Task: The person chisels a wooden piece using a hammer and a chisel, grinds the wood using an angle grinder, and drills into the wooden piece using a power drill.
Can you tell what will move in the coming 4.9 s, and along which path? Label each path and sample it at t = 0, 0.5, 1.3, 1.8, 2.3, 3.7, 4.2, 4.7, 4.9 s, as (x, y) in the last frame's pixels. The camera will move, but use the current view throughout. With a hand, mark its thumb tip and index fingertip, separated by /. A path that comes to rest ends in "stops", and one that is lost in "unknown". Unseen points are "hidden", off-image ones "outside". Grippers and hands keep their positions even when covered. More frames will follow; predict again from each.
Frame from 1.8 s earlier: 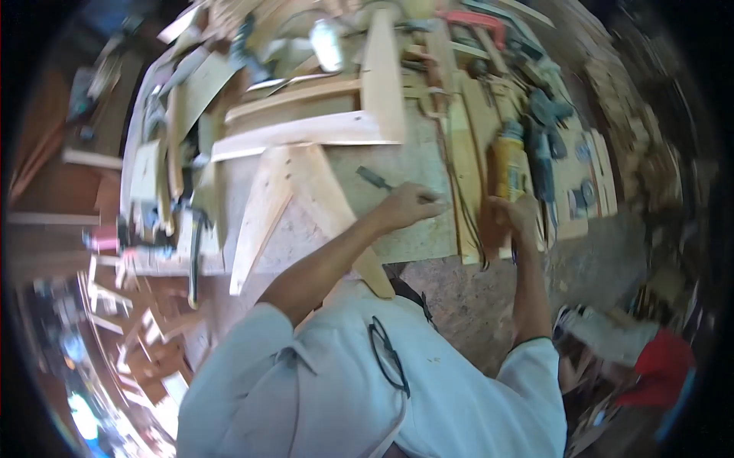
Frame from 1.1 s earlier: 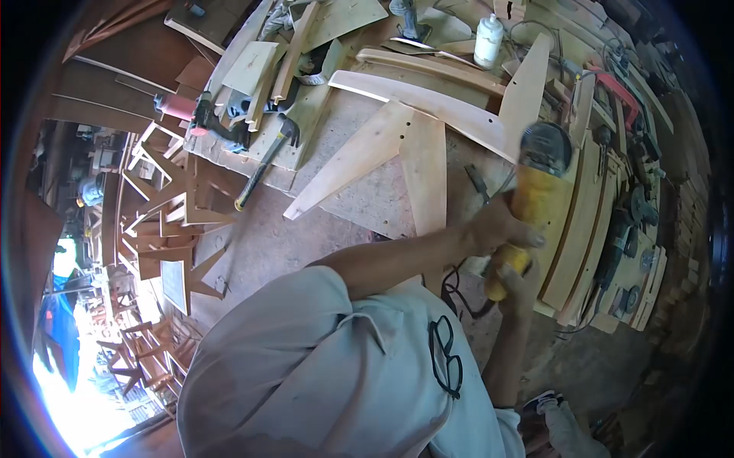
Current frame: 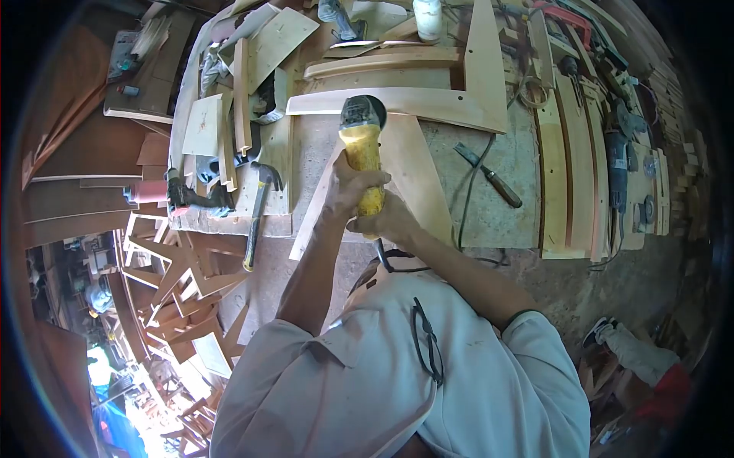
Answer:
yellow angle grinder: (364, 155) (374, 156) (370, 155) (370, 154) (378, 155) (383, 155) (349, 153) (362, 153) (359, 149)
left hand: (384, 175)/(371, 155) (391, 174)/(373, 151) (386, 172)/(372, 150) (387, 172)/(372, 152) (392, 173)/(377, 151) (397, 173)/(379, 149) (366, 168)/(352, 152) (379, 170)/(367, 153) (377, 168)/(365, 150)
right hand: (352, 227)/(358, 206) (351, 217)/(355, 194) (350, 216)/(352, 197) (349, 215)/(353, 194) (354, 213)/(358, 193) (359, 214)/(364, 193) (334, 212)/(338, 197) (345, 214)/(350, 197) (346, 215)/(351, 196)

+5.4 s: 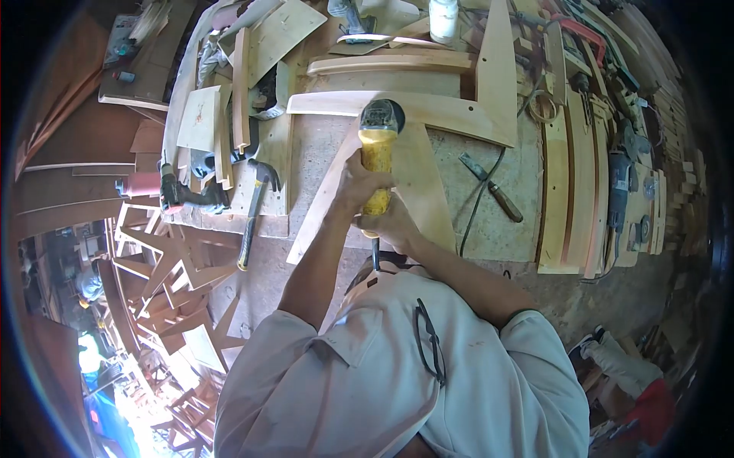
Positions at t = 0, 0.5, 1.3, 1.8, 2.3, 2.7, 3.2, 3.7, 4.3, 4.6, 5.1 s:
yellow angle grinder: (376, 160) (392, 160) (393, 162) (384, 160) (361, 157) (386, 163) (359, 157) (389, 161) (396, 163) (363, 155) (397, 166)
left hand: (394, 180)/(380, 156) (406, 182)/(388, 156) (405, 184)/(389, 156) (399, 179)/(383, 154) (378, 177)/(366, 155) (397, 182)/(380, 156) (373, 175)/(359, 157) (402, 185)/(387, 160) (408, 187)/(394, 158) (382, 175)/(372, 157) (407, 189)/(390, 158)
right hand: (355, 221)/(359, 206) (363, 221)/(371, 199) (362, 224)/(369, 202) (357, 220)/(365, 201) (343, 220)/(349, 201) (357, 226)/(362, 204) (342, 220)/(349, 201) (362, 227)/(369, 205) (365, 224)/(378, 203) (349, 222)/(356, 203) (363, 227)/(371, 206)

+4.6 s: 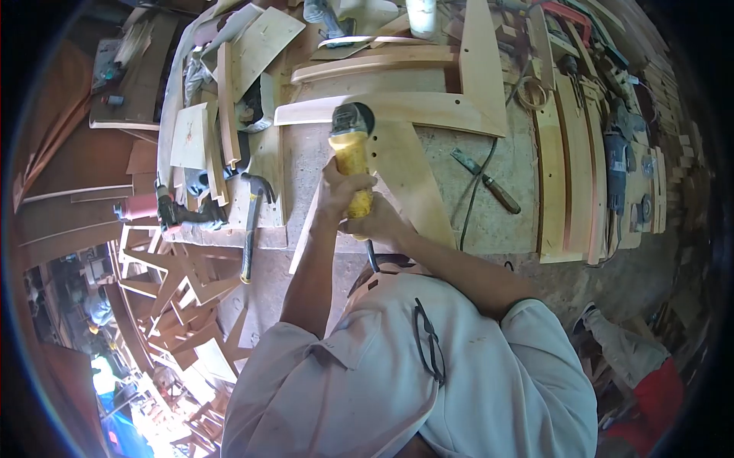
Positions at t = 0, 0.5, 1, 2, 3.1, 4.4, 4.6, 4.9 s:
yellow angle grinder: (352, 160) (387, 169) (339, 162) (369, 177) (341, 188) (382, 168) stops
left hand: (373, 179)/(362, 162) (399, 191)/(380, 161) (359, 179)/(349, 163) (385, 203)/(371, 178) (360, 209)/(348, 185) (398, 188)/(386, 164) (398, 184)/(387, 161) (395, 181)/(382, 160)
right hand: (344, 229)/(350, 209) (358, 234)/(364, 212) (332, 226)/(342, 206) (346, 246)/(361, 218) (408, 147)/(414, 116) (488, 195)/(496, 182) (489, 197)/(497, 184) (492, 198)/(503, 185)

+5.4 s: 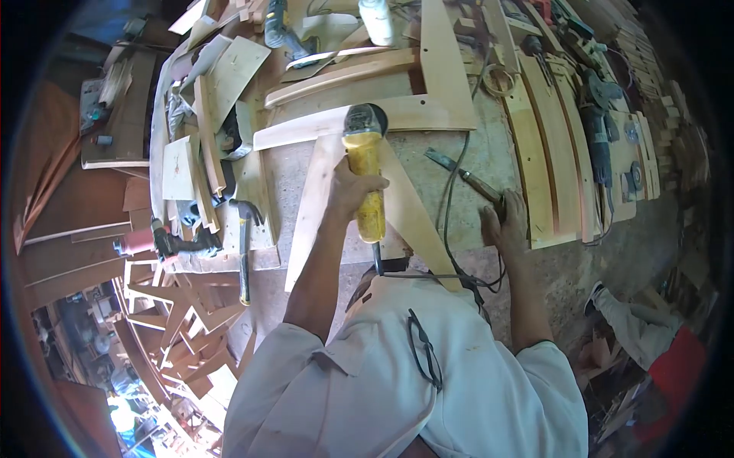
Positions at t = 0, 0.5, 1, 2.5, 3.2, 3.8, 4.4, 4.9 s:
yellow angle grinder: (366, 167) (437, 158) (429, 159) (574, 165) (574, 158) (576, 159) (573, 172) (573, 172)
left hand: (383, 181)/(372, 162) (454, 178)/(446, 156) (448, 177)/(440, 155) (553, 228)/(557, 202) outside outside outside outside
right hand: (490, 209)/(508, 191) (491, 212)/(509, 192) (492, 212)/(511, 192) (564, 200)/(583, 197) (562, 191)/(591, 187) (569, 189)/(598, 181) unknown

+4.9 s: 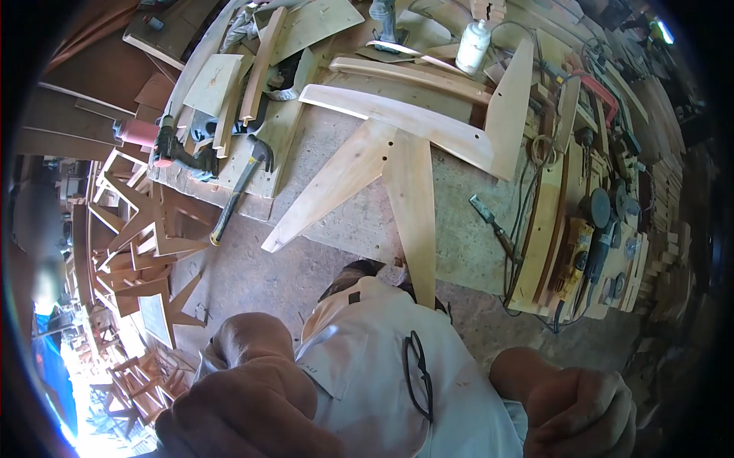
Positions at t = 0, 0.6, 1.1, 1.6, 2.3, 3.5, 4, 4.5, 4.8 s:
left hand: outside outside outside outside outside (444, 171)/(418, 130) (510, 198)/(505, 155) (467, 179)/(455, 137) (417, 153)/(394, 114)

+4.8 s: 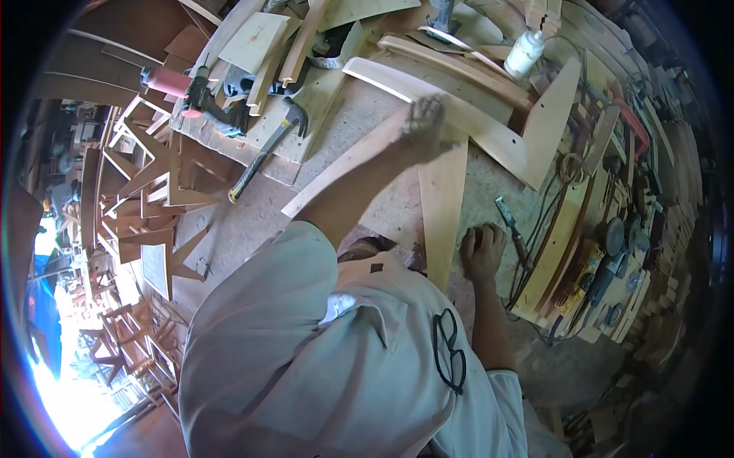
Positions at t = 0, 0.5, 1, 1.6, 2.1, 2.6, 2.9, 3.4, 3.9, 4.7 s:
V-shaped wooden leg piece: (430, 168) (418, 154) (413, 150) (421, 149) (426, 152) (421, 149) (418, 147) (413, 148) (417, 147) (421, 147)
blue-gray cordless drill: (442, 13) (442, 13) (442, 13) (442, 13) (442, 13) (442, 13) (442, 13) (442, 13) (442, 13) outside
left hand: (454, 146)/(438, 103) (378, 157)/(363, 135) (371, 166)/(360, 145) (413, 127)/(393, 128) (398, 115)/(386, 129) (395, 116)/(390, 124) (396, 115)/(390, 128) (399, 122)/(394, 128) (333, 112)/(328, 111) (449, 20)/(433, 6)
right hand: (472, 231)/(481, 229) (471, 229)/(480, 226) (450, 187)/(463, 191) (447, 171)/(463, 183) (451, 173)/(461, 183) (448, 168)/(459, 181) stops

